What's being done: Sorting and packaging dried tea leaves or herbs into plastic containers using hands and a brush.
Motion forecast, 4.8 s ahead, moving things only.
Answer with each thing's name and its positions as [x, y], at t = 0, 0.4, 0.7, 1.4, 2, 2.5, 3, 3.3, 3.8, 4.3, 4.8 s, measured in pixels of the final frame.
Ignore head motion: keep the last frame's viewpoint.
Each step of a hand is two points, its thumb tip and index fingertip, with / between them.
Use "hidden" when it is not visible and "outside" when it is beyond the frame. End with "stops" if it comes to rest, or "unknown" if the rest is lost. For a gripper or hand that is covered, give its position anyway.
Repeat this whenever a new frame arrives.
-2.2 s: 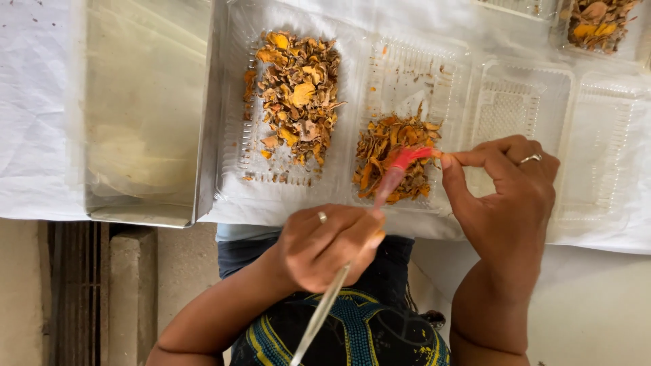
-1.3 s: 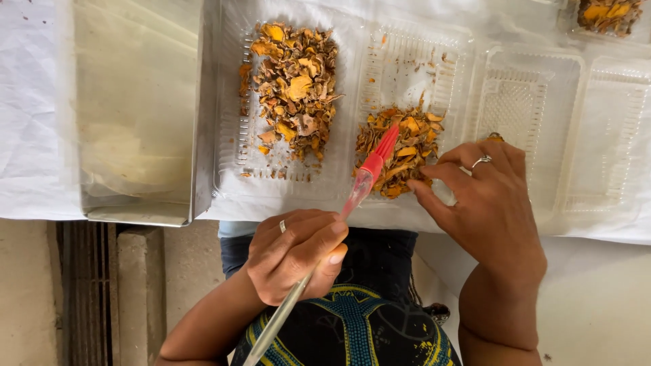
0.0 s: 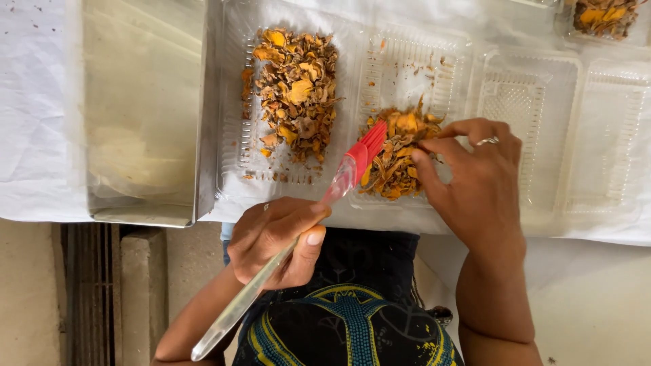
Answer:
red silicone brush with clear handle: [303, 231] [305, 232] [309, 236] [315, 229] [312, 243] [362, 253] [283, 228] [289, 233] [336, 241] [308, 236] [347, 251]
small dried orange slice: hidden hidden [407, 150] [489, 146] hidden hidden hidden hidden hidden hidden hidden
long dried orange sliver: hidden hidden hidden hidden hidden [434, 169] [481, 181] stops
small dried orange slice: hidden hidden hidden hidden hidden hidden hidden hidden [425, 147] [483, 156] hidden
left hand: [315, 230]/[317, 210] [317, 228]/[318, 212] [321, 237]/[322, 219] [323, 232]/[320, 220] [321, 249]/[322, 227] [377, 252]/[376, 245] [291, 234]/[293, 211] [299, 236]/[298, 214] [349, 245]/[351, 227] [312, 248]/[311, 228] [364, 259]/[358, 246]
right hand: [419, 152]/[423, 146] [412, 153]/[410, 141] [412, 153]/[413, 152] [496, 148]/[506, 147] [414, 167]/[414, 165] [443, 177]/[443, 175] [428, 161]/[443, 157] [384, 159]/[392, 158] [418, 157]/[426, 157] [438, 172]/[447, 165] [432, 157]/[438, 155]

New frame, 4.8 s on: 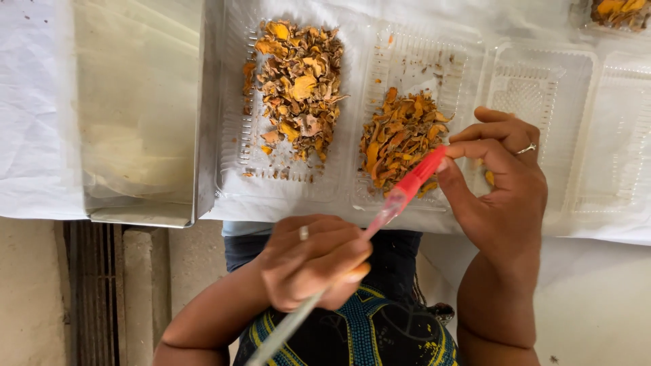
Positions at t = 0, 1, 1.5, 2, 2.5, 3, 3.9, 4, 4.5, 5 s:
red silicone brush with clear handle: [351, 254] [275, 247] [317, 252] [281, 241] [276, 243] [300, 265] [299, 249] [298, 250] [315, 249] [366, 231]
thin dried orange strip: hidden hidden [414, 162] [488, 162] hidden hidden hidden hidden hidden hidden
dried yellow-orange slice: hidden hidden hidden [364, 164] [368, 153] [411, 159] [507, 163] hidden hidden hidden
dried yellow-orange slice: hidden hidden hidden hidden hidden hidden hidden hidden [431, 136] [455, 134]
left hand: [369, 262]/[363, 249] [274, 269]/[270, 239] [323, 253]/[328, 245] [293, 248]/[291, 222] [286, 252]/[286, 226] [315, 271]/[318, 258] [307, 253]/[309, 233] [306, 257]/[308, 234] [330, 254]/[329, 242] [381, 222]/[384, 208]
right hand: [441, 157]/[447, 155] [360, 176]/[382, 175] [432, 174]/[431, 170] [506, 149]/[515, 143] [372, 162]/[378, 144] [418, 158]/[423, 155] [476, 127]/[477, 119] [444, 110]/[440, 88] [448, 133]/[451, 126] [451, 141]/[456, 130]

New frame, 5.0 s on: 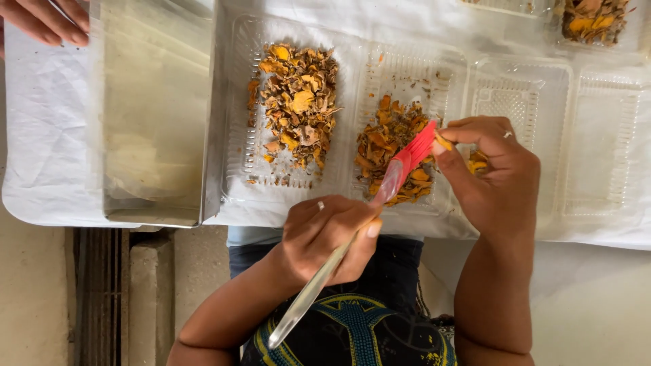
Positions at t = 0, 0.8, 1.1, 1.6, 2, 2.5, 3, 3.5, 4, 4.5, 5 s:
red silicone brush with clear handle: [360, 229] [310, 240] [345, 246] [311, 234] [285, 238] [286, 231] [344, 236] [305, 232] [302, 232] [336, 243] [308, 230]
pinch of dried orange herb pieces: hidden hidden hidden hidden hidden [395, 130] [426, 138] [495, 143] hidden hidden hidden
pinch of dried orange herb pieces: hidden hidden hidden hidden hidden hidden hidden hidden hidden [431, 154] [496, 159]
left hand: [374, 220]/[375, 206] [324, 238]/[323, 219] [363, 246]/[364, 229] [325, 230]/[325, 213] [286, 250]/[283, 227] [297, 238]/[293, 217] [361, 232]/[363, 214] [320, 229]/[318, 210] [314, 232]/[312, 215] [347, 244]/[350, 223] [322, 229]/[322, 211]
right hand: [440, 148]/[444, 138] [414, 185]/[426, 180] [433, 169]/[438, 165] [502, 157]/[519, 166] [388, 140]/[386, 112] [399, 140]/[398, 128] [427, 143]/[428, 134] [501, 149]/[507, 132] [407, 157]/[407, 150] [438, 163]/[442, 148] [501, 172]/[511, 155]

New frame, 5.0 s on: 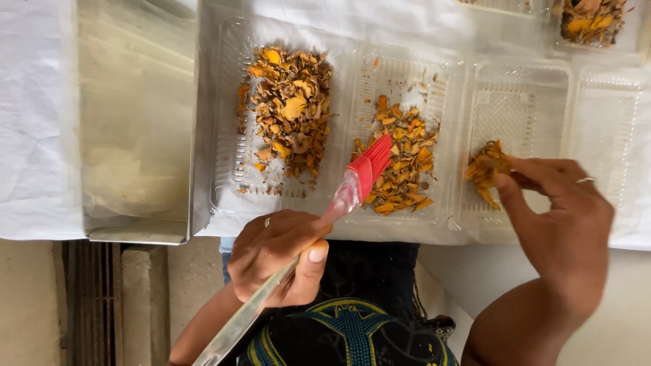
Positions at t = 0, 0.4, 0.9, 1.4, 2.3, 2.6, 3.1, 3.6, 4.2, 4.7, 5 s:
red silicone brush with clear handle: [305, 247] [297, 249] [288, 245] [300, 253] [292, 248] [291, 248] [297, 250] [356, 251] [294, 256] [295, 258] [320, 259]
pinch of dried orange herb pieces: hidden hidden [393, 173] [408, 170] [493, 151] hidden hidden hidden hidden hidden hidden
pinch of dried orange herb pieces: hidden hidden hidden hidden hidden hidden [411, 158] [438, 147] [487, 160] hidden hidden
pinch of dried orange herb pieces: hidden hidden hidden hidden hidden hidden hidden hidden hidden [381, 164] [412, 154]
left hand: [320, 246]/[320, 227] [307, 254]/[306, 231] [299, 247]/[300, 227] [312, 251]/[314, 232] [301, 247]/[302, 228] [298, 253]/[295, 232] [309, 249]/[309, 232] [370, 248]/[372, 232] [307, 250]/[307, 231] [311, 254]/[309, 238] [339, 255]/[336, 239]
right hand: [501, 178]/[510, 161] [423, 199]/[437, 162] [397, 186]/[394, 164] [414, 179]/[412, 168] [499, 157]/[510, 147] [397, 189]/[409, 147] [411, 167]/[410, 149] [437, 167]/[433, 140] [463, 167]/[484, 138] [385, 176]/[384, 150] [410, 167]/[408, 142]

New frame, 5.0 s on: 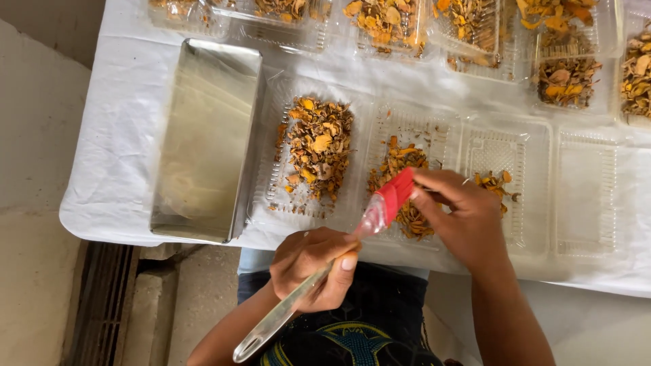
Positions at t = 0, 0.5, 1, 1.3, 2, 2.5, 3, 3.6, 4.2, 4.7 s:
red silicone brush with clear handle: [336, 257] [357, 247] [338, 245] [315, 246] [304, 247] [328, 247] [356, 244] [321, 247] stops
pinch of dried orange herb pieces: [416, 184] [434, 173] [503, 182] hidden hidden hidden hidden hidden hidden hidden
pinch of dried orange herb pieces: hidden hidden hidden hidden [391, 193] [424, 175] [426, 167] [484, 179] hidden hidden
pinch of dried orange herb pieces: hidden hidden hidden hidden hidden hidden hidden hidden [408, 203] [407, 190]
left hand: [351, 256]/[350, 241] [367, 246]/[371, 234] [353, 239]/[355, 226] [326, 246]/[328, 232] [315, 245]/[315, 230] [340, 246]/[340, 236] [368, 243]/[370, 231] [334, 242]/[337, 227] stops
right hand: [414, 195]/[413, 174] [439, 183]/[437, 162] [505, 195]/[516, 172] [480, 189]/[492, 169] [394, 204]/[394, 180] [430, 188]/[434, 172] [429, 180]/[432, 165] [481, 197]/[493, 163] [418, 223]/[405, 181] [413, 200]/[409, 189]

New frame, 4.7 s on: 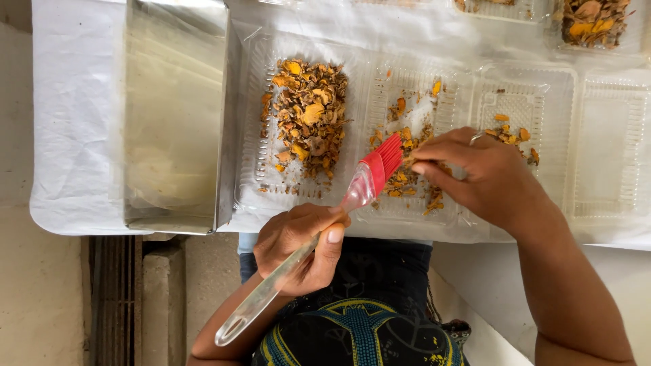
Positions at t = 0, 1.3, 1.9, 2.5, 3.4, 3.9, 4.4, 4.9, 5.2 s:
red silicone brush with clear handle: [320, 231] [319, 214] [315, 201] [318, 203] [344, 235] [332, 217] [330, 211] [332, 218] [336, 237]
pinch of dried orange herb pieces: [411, 161] [500, 146] hidden hidden hidden hidden hidden hidden hidden
clump of dried orange herb pieces: hidden hidden hidden [397, 171] [456, 144] [504, 154] hidden hidden hidden
clump of dried orange herb pieces: hidden hidden hidden hidden hidden [422, 172] [422, 172] [406, 169] [437, 168]
left hand: [336, 226]/[336, 212] [332, 208]/[332, 193] [327, 201]/[326, 182] [329, 204]/[326, 183] [361, 225]/[360, 212] [345, 211]/[348, 197] [347, 204]/[346, 192] [351, 204]/[353, 198] [349, 238]/[352, 223]
right hand: [417, 171]/[413, 159] [488, 142]/[496, 124] [393, 161]/[400, 108] [412, 190]/[396, 161] [460, 157]/[456, 134] [500, 180]/[519, 132] [431, 202]/[414, 146] [411, 179]/[407, 173] [439, 175]/[438, 160]

